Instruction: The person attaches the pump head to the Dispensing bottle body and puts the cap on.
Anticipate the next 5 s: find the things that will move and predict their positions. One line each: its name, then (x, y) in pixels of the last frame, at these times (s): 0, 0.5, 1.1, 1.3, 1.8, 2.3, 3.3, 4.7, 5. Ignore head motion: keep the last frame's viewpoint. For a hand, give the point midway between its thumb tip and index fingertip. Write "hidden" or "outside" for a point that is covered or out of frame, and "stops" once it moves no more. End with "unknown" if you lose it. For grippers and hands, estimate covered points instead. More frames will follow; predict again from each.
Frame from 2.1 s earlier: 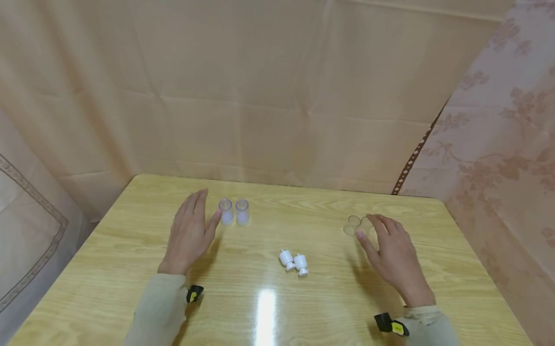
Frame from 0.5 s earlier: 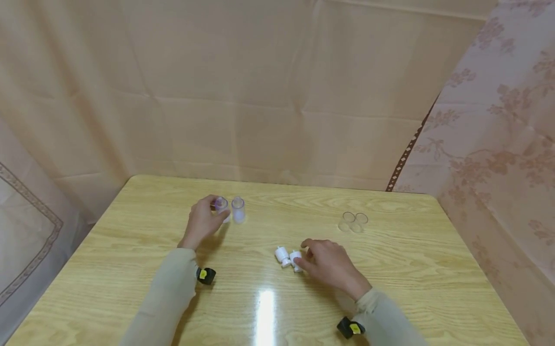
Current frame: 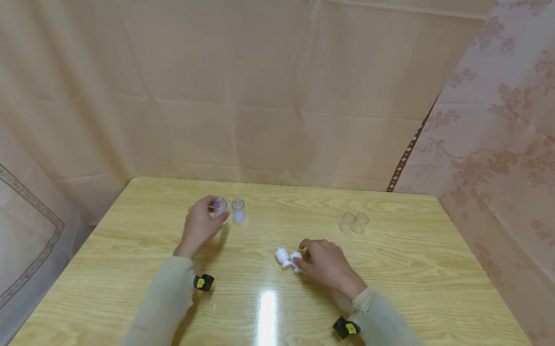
clear plastic bottle body: (220, 209) (222, 211) (244, 219) (252, 222) (262, 226) (270, 232) (278, 237) stops
white pump head: (297, 260) (299, 258) (310, 245) (312, 237) (315, 230) (310, 226) (306, 230) (302, 235) (301, 234)
left hand: (224, 207) (228, 210) (251, 219) (260, 220) (269, 225) (277, 231) (283, 238) (289, 240) (288, 239)
right hand: (298, 255) (299, 255) (309, 240) (312, 234) (311, 229) (306, 226) (302, 232) (297, 233) (298, 231)

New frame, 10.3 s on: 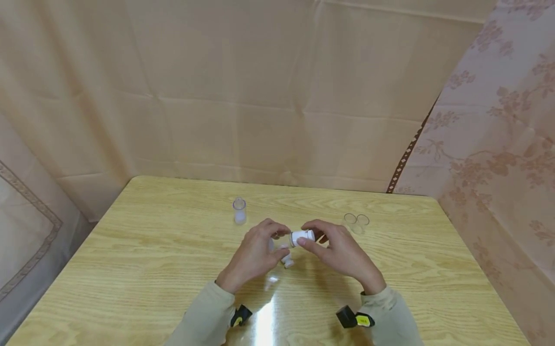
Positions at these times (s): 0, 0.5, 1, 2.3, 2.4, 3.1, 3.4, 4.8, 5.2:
clear plastic cap: (349, 221) (349, 221) (349, 221) hidden hidden (349, 219) (347, 218) (321, 225) (319, 225)
right hand: (299, 236) (300, 239) (298, 237) (325, 227) (330, 225) (345, 218) (344, 220) (326, 223) (323, 225)

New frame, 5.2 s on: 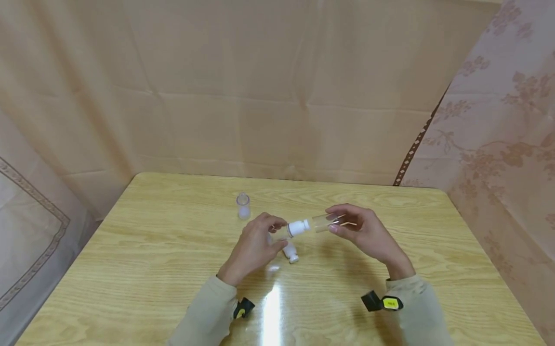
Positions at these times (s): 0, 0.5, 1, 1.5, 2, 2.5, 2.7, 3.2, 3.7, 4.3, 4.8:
clear plastic bottle body: (278, 235) (280, 235) (281, 235) (283, 234) (283, 234) (287, 238) (286, 236) (286, 238) (277, 231) (283, 208) (283, 203)
white pump head: (298, 227) (300, 229) (301, 229) (303, 229) (304, 230) (308, 234) (307, 232) (306, 234) (297, 221) (288, 194) (284, 190)
clear plastic cap: (324, 222) (319, 225) (316, 226) (313, 227) (308, 229) (311, 233) (311, 231) (310, 233) (300, 220) (289, 191) (284, 187)
left hand: (288, 234) (289, 235) (290, 234) (291, 234) (293, 234) (297, 238) (296, 237) (296, 239) (288, 230) (287, 205) (286, 199)
right hand: (329, 221) (325, 224) (320, 225) (315, 228) (310, 230) (312, 234) (311, 232) (309, 234) (316, 224) (310, 242) (308, 248)

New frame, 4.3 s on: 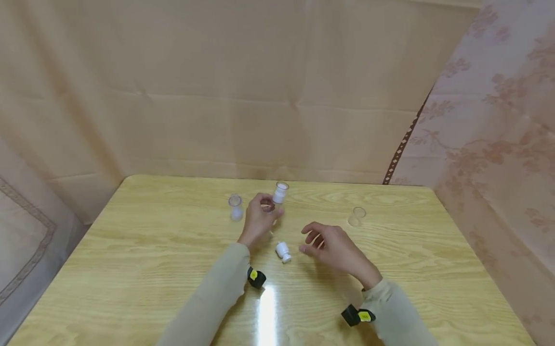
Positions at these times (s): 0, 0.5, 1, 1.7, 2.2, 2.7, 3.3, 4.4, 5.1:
clear plastic bottle body: (236, 208) (236, 208) (236, 208) (236, 208) (236, 208) (235, 205) (234, 205) (248, 205) (260, 218)
white pump head: (284, 252) (284, 252) (284, 252) (284, 252) (284, 252) (281, 250) (280, 247) (294, 227) (305, 218)
left hand: (279, 205) (278, 199) (276, 197) (266, 212) (238, 205) (236, 203) (240, 203) (257, 206) (270, 218)
right hand: (302, 241) (300, 246) (298, 245) (291, 238) (285, 240) (284, 242) (281, 247) (293, 229) (301, 218)

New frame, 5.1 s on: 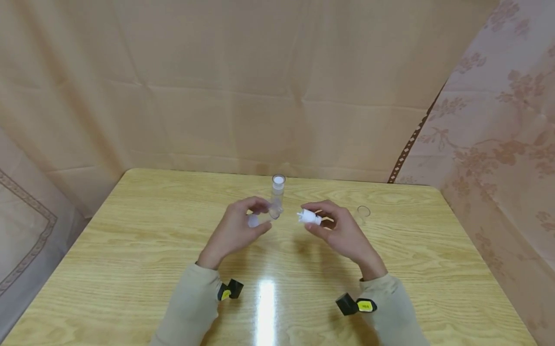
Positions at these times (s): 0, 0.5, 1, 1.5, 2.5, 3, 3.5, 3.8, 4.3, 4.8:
clear plastic bottle body: (263, 216) (274, 223) (278, 227) stops
white pump head: (310, 217) (310, 216) (304, 220) (301, 223) stops
left hand: (272, 216) (281, 224) (285, 229) stops

